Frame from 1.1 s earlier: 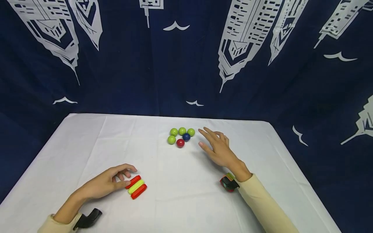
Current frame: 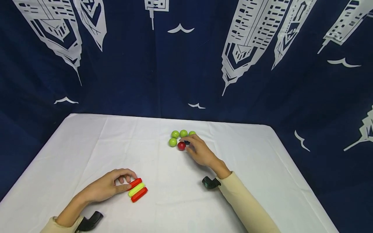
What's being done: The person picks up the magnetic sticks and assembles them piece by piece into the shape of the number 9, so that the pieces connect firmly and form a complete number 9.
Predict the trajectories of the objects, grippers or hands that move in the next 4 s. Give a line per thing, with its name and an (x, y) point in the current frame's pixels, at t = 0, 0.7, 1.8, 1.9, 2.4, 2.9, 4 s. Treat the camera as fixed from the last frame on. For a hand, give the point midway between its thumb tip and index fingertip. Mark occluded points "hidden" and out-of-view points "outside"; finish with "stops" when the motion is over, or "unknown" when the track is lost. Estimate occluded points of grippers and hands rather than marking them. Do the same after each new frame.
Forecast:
red magnetic ball: (181, 146) (182, 146) (198, 159) (198, 160) (200, 162) stops
red magnetic stick: (135, 184) (135, 183) (135, 182) (135, 182) (135, 180) (137, 176) (181, 161)
left hand: (138, 184) (139, 182) (138, 182) (138, 181) (139, 181) (141, 177) (185, 163)
right hand: (187, 145) (185, 146) (198, 160) (198, 162) (201, 163) stops

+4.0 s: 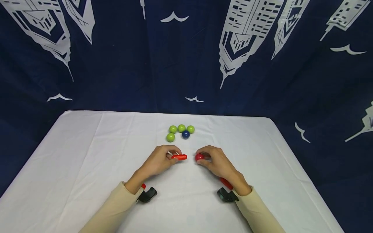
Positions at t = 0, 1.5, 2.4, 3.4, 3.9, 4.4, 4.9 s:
red magnetic stick: (179, 157) (188, 158) stops
green magnetic ball: (170, 137) (170, 137) (170, 137) (171, 140) (171, 142) (172, 150) (174, 156)
left hand: (183, 158) (190, 158) (175, 137) (176, 140) (177, 142) (177, 150) (180, 157)

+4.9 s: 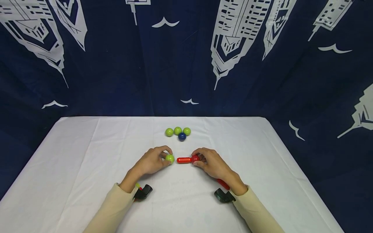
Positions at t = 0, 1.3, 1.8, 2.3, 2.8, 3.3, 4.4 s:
left hand: (176, 159) (176, 159) (177, 160) (177, 160) (172, 159) (152, 174) (141, 186)

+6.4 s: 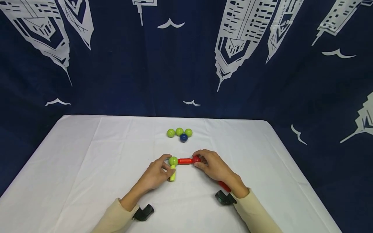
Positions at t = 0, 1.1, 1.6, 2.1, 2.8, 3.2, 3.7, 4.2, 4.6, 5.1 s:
green magnetic ball: (188, 133) (188, 133) (188, 133) (191, 134) (195, 136) (193, 148) (184, 174) (177, 183) (176, 184) (173, 185)
right hand: (197, 161) (198, 131) (194, 131) (194, 134) (197, 136) (195, 149) (186, 176) (180, 184) stops

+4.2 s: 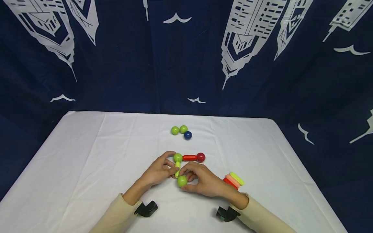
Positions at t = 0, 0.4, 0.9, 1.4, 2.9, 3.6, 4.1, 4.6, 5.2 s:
yellow-green magnetic stick: (237, 179) (237, 179) (237, 179) hidden (236, 175) (226, 167) (211, 170) (201, 174) (193, 179)
left hand: (182, 161) (181, 162) (181, 162) (185, 161) (186, 178) stops
right hand: (185, 183) (182, 184) (183, 183) (207, 174) (237, 174) (226, 167) (211, 170) (201, 176) (193, 180)

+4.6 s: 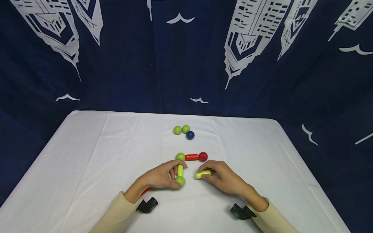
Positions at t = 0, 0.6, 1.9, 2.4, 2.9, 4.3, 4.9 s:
yellow-green magnetic stick: (203, 174) (195, 179) stops
blue magnetic ball: (190, 135) (190, 135) (190, 135) (190, 136) (192, 138) (211, 154) (209, 172)
left hand: (188, 178) (188, 180) (189, 187) (189, 187) (190, 187) (190, 187) (190, 184)
right hand: (204, 175) (196, 180) (199, 152) (195, 135) (196, 138) (213, 155) (211, 174)

